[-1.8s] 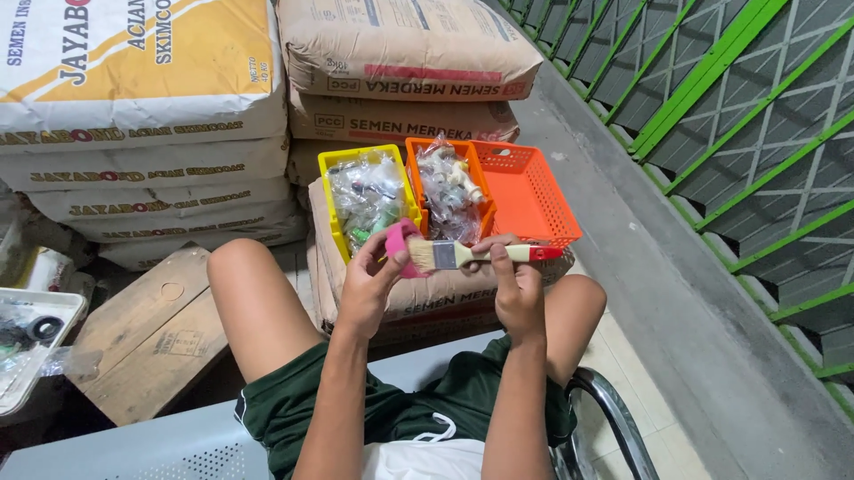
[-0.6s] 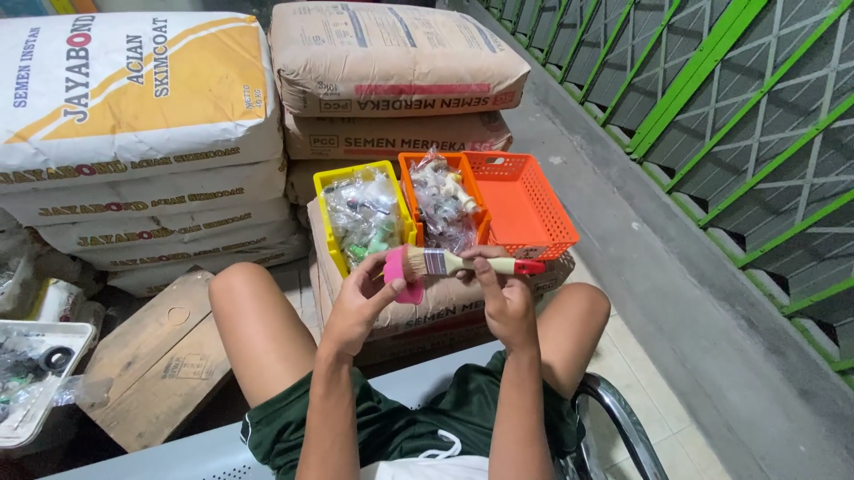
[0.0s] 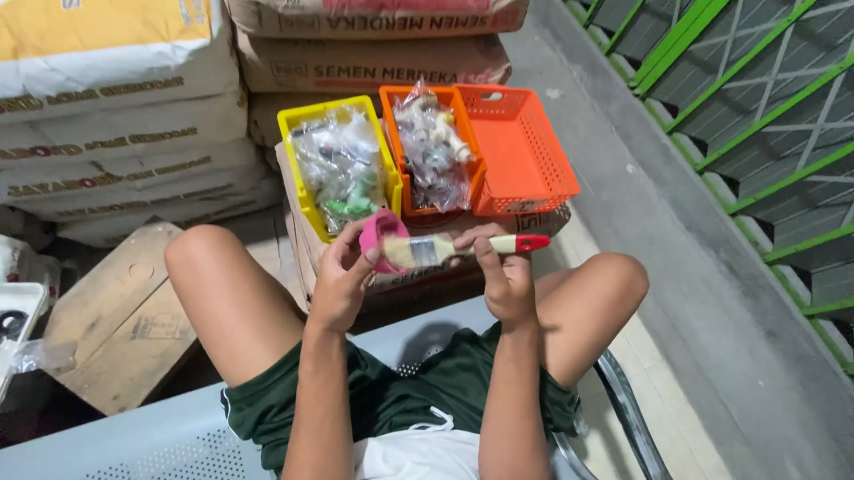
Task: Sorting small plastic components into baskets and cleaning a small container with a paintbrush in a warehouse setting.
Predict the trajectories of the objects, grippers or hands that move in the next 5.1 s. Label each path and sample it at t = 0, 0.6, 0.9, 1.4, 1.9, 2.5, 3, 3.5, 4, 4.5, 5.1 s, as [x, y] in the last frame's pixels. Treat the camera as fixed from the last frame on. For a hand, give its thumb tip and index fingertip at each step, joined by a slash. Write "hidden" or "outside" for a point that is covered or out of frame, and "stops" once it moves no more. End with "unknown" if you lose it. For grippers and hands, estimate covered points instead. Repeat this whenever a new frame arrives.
small pink plastic container: [382, 241] [387, 229] [403, 234] [391, 226] [400, 235] [396, 239] [392, 239] [392, 239] [385, 233] [387, 237] [388, 241]
paintbrush with red-tipped cream handle: [464, 247] [479, 238] [471, 230] [486, 234] [474, 243] [473, 240] [462, 252] [466, 248] stops
left hand: [383, 249]/[386, 216] [412, 251]/[365, 188] [421, 255]/[379, 191] [397, 230]/[376, 193] [388, 238]/[387, 205] [386, 243]/[387, 204] [379, 244]/[380, 208] [385, 246]/[387, 207] [376, 241]/[376, 199] [380, 242]/[378, 204] [386, 250]/[385, 206]
right hand: [477, 236]/[456, 247] [496, 239]/[477, 237] [476, 234]/[463, 228] [503, 231]/[478, 231] [485, 241]/[464, 241] [488, 241]/[468, 243] [478, 252]/[453, 255] [482, 244]/[461, 249] [497, 244]/[469, 246] [488, 244]/[461, 250] [492, 240]/[465, 248]

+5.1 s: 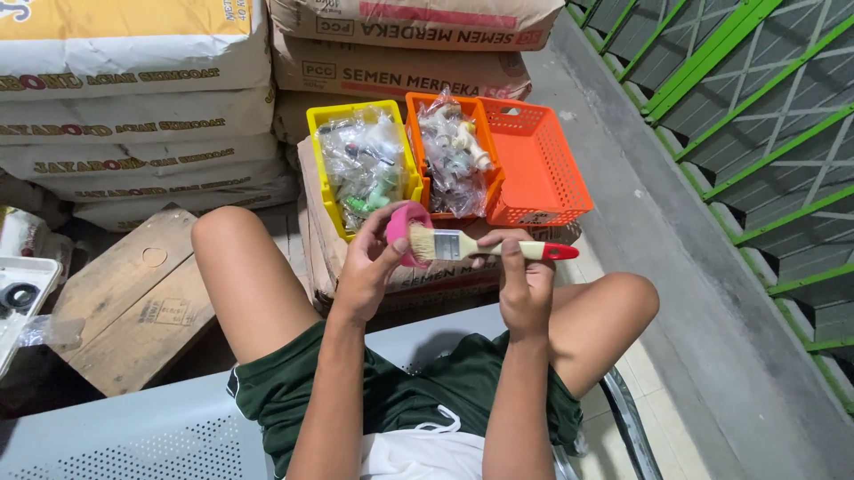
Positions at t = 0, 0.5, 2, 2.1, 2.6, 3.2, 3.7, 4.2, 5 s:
small pink plastic container: [408, 235] [410, 239] [416, 247] [416, 248] [418, 250] stops
paintbrush with red-tipped cream handle: [488, 247] [488, 246] [511, 245] stops
left hand: [408, 241]/[406, 202] [414, 252]/[407, 206] [396, 255]/[413, 207] [397, 255]/[414, 208] [401, 260]/[417, 209] [404, 261]/[418, 210] stops
right hand: [511, 239]/[483, 247] [503, 237]/[478, 244] [546, 238]/[522, 243] stops

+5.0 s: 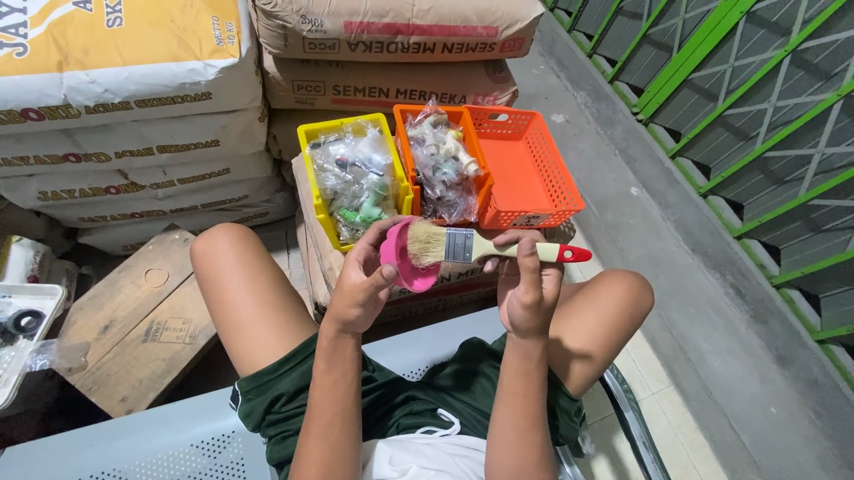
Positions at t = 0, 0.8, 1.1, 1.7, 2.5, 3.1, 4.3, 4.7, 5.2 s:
small pink plastic container: [410, 257] [406, 240] [398, 237] [403, 235] [393, 232] [392, 239] [386, 240] [389, 239] [380, 235]
paintbrush with red-tipped cream handle: [495, 248] [498, 240] [475, 245] [441, 254] [473, 245] [468, 245] [469, 244] [467, 244] [459, 255]
left hand: [394, 270]/[408, 216] [425, 262]/[398, 209] [426, 257]/[373, 192] [416, 264]/[363, 198] [397, 233]/[379, 195] [383, 238]/[384, 201] [380, 241]/[375, 202] [386, 243]/[378, 200] [373, 236]/[372, 199]
right hand: [529, 239]/[505, 244] [525, 238]/[502, 240] [495, 243]/[473, 243] [445, 249]/[431, 252] [484, 241]/[464, 241] [483, 242]/[465, 242] [488, 238]/[465, 241] [482, 240]/[460, 242] [481, 249]/[452, 250]

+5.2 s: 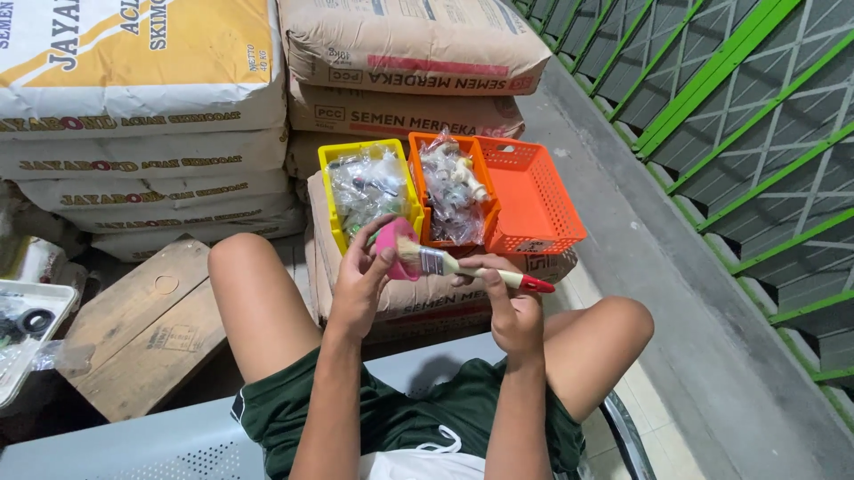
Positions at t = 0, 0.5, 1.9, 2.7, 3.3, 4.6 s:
paintbrush with red-tipped cream handle: [471, 271] [476, 269] [478, 268] [479, 274] [477, 267] [541, 239]
left hand: [391, 249]/[389, 215] [396, 253]/[389, 216] [405, 251]/[398, 218] [412, 252]/[402, 220] [397, 250]/[395, 220] [383, 252]/[395, 221]
right hand: [492, 265]/[465, 266] [496, 262]/[466, 266] [493, 258]/[464, 266] [489, 270]/[462, 274] [487, 265]/[465, 268] [565, 254]/[549, 237]

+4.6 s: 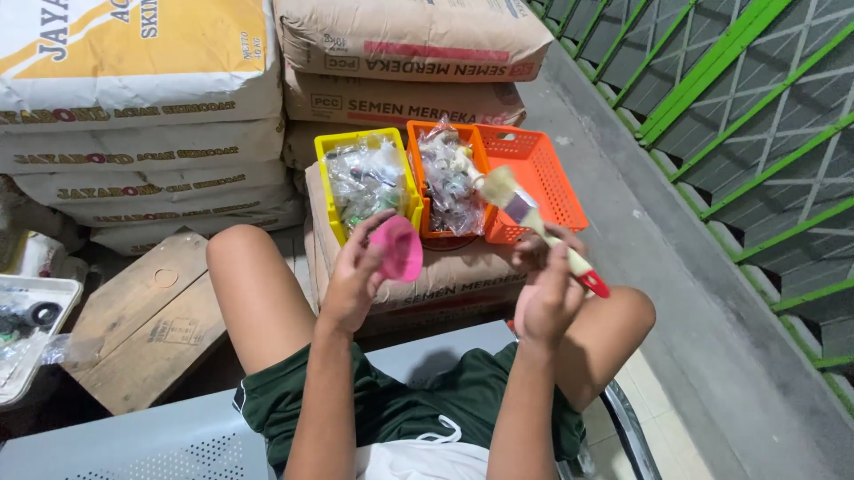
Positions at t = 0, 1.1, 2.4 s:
small pink plastic container: [395, 249] [499, 215] [510, 210]
paintbrush with red-tipped cream handle: [540, 229] [525, 188] [525, 188]
left hand: [379, 244]/[391, 212] [528, 218]/[502, 167] [315, 180]/[296, 172]
right hand: [564, 244]/[548, 227] [548, 210]/[519, 170] [576, 185]/[606, 176]

